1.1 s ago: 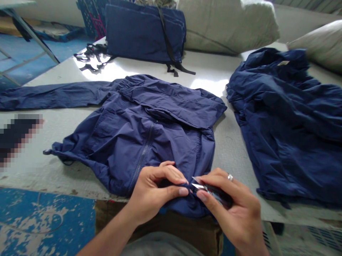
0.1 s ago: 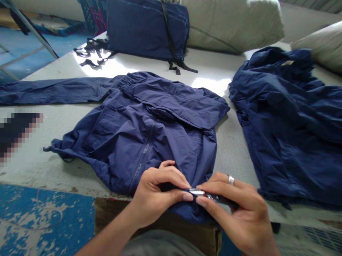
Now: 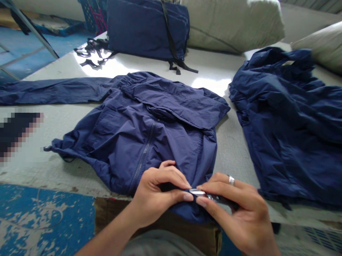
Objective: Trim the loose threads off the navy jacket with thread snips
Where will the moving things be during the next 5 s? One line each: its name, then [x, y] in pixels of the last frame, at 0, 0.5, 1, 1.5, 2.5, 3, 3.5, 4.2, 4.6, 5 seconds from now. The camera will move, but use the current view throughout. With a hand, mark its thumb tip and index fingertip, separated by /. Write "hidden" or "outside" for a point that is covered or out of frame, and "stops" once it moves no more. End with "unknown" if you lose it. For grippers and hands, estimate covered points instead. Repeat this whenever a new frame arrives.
left hand: [198, 199]/[191, 196] [199, 200]/[191, 198] [202, 202]/[193, 198] [200, 199]/[189, 192] [201, 200]/[184, 195] stops

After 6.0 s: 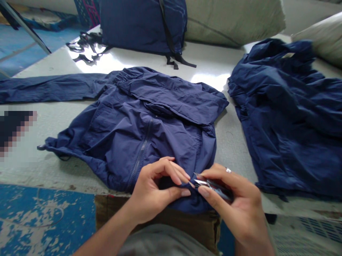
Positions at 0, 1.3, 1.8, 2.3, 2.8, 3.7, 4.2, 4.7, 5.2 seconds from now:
metal thread snips: [212, 188] [215, 192] [205, 190] [204, 189] [202, 190] [202, 193] [202, 193] [202, 193] [204, 189]
left hand: [196, 192]/[179, 188] [191, 194]/[188, 182] [190, 187]/[181, 183] [188, 189]/[179, 186] [190, 191]/[181, 188] [191, 194]/[181, 188] [191, 194]/[181, 189] [189, 192]/[180, 188] [188, 190]/[181, 188]
right hand: [198, 184]/[199, 183] [191, 186]/[197, 196] [186, 185]/[190, 193] [191, 187]/[192, 188] [188, 186]/[190, 192] [189, 189]/[189, 192] [190, 190]/[189, 192] [190, 190]/[189, 191] [192, 188]/[193, 191]

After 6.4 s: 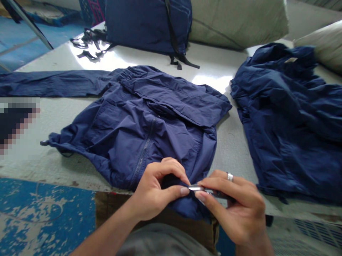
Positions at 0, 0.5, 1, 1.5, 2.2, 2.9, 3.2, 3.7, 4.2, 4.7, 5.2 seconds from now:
navy zip jacket: [153, 124] [153, 124] [153, 124] [152, 125] [153, 126] [154, 127] [155, 127] [155, 127] [154, 129] [155, 139] [152, 138]
metal thread snips: [208, 191] [208, 192] [208, 192] [210, 191] [233, 195] [220, 175] [217, 169] [210, 169] [218, 187] [227, 216] [232, 200]
left hand: [197, 192]/[192, 190] [197, 192]/[192, 190] [197, 191]/[191, 189] [197, 191]/[190, 189] [179, 208]/[182, 220] [182, 179]/[187, 165] [183, 182]/[183, 167] [181, 161]/[176, 177] [194, 164]/[195, 151] [206, 197]/[196, 191] [200, 184]/[195, 183]
right hand: [197, 189]/[198, 191] [197, 189]/[198, 191] [198, 190]/[198, 192] [199, 189]/[199, 190] [208, 179]/[227, 201] [205, 164]/[198, 174] [204, 160]/[193, 170] [193, 165]/[196, 169] [200, 178]/[210, 185] [199, 192]/[215, 213] [218, 195]/[220, 183]

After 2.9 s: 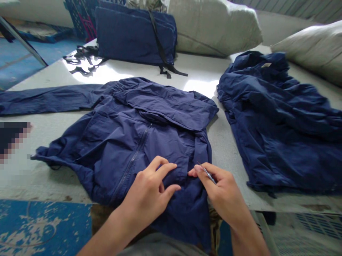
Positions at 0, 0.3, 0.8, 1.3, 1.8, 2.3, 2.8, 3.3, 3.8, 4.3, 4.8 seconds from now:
navy zip jacket: [145, 135] [146, 134] [146, 135] [144, 137] [145, 146] [143, 146] stops
metal thread snips: [209, 176] [206, 170] [199, 171] [205, 188] [214, 214] [218, 198] [204, 196] [201, 195] [200, 194] [200, 194] [202, 193]
left hand: [175, 183]/[178, 169] [176, 186]/[176, 171] [173, 165]/[168, 181] [183, 167]/[184, 155] [195, 198]/[186, 193] [190, 186]/[184, 186] [183, 178]/[178, 187] [181, 179]/[176, 187] [182, 180]/[176, 187] stops
right hand: [194, 166]/[190, 177] [192, 162]/[185, 173] [183, 168]/[187, 172] [189, 180]/[199, 186] [189, 194]/[203, 212] [206, 195]/[208, 183] [193, 193]/[197, 190] [190, 191]/[192, 189] [189, 190]/[191, 190] [189, 189]/[190, 190] [192, 187]/[194, 192]

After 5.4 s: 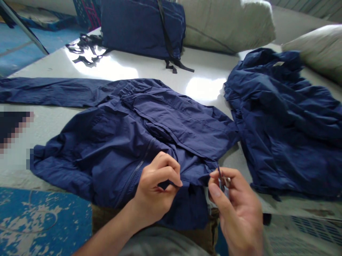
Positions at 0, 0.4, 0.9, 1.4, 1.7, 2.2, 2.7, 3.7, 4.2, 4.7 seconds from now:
metal thread snips: [222, 182] [215, 187] [225, 188] [213, 176] [212, 178] [211, 186] [209, 188] stops
left hand: [179, 178]/[181, 191] [179, 183]/[183, 198] [197, 187]/[197, 180] [193, 186]/[191, 185] [194, 184]/[190, 182] [192, 185]/[190, 183] [193, 186]/[191, 185] [192, 187]/[190, 185] [193, 187]/[191, 188] [192, 187]/[190, 188]
right hand: [210, 179]/[210, 177] [191, 181]/[194, 185] [201, 185]/[202, 190] [192, 172]/[196, 178] [199, 176]/[198, 172] [202, 188]/[202, 179] [202, 187]/[200, 180] [202, 187]/[200, 181] [203, 188]/[199, 184] [202, 188]/[199, 185]

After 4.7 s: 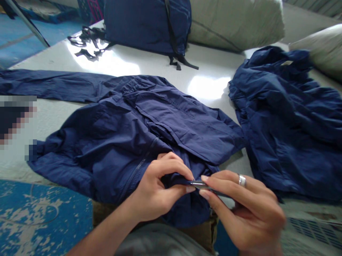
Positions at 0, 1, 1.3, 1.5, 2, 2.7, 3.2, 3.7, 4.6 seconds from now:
metal thread snips: [213, 190] [213, 191] [213, 191] [213, 192] [213, 192] [226, 187] [219, 186] [232, 172] [238, 225]
left hand: [196, 187]/[194, 188] [196, 187]/[194, 187] [196, 187]/[194, 186] [196, 187]/[193, 186] [196, 186]/[195, 187] [192, 173]/[189, 172] [177, 151]/[174, 166] [174, 144]/[172, 153] [171, 148]/[173, 159]
right hand: [206, 188]/[203, 184] [208, 188]/[204, 185] [209, 188]/[205, 186] [208, 188]/[204, 185] [207, 187]/[203, 186] [223, 187]/[216, 178] [196, 174]/[203, 179] [208, 159]/[222, 177] [209, 193]/[224, 221]

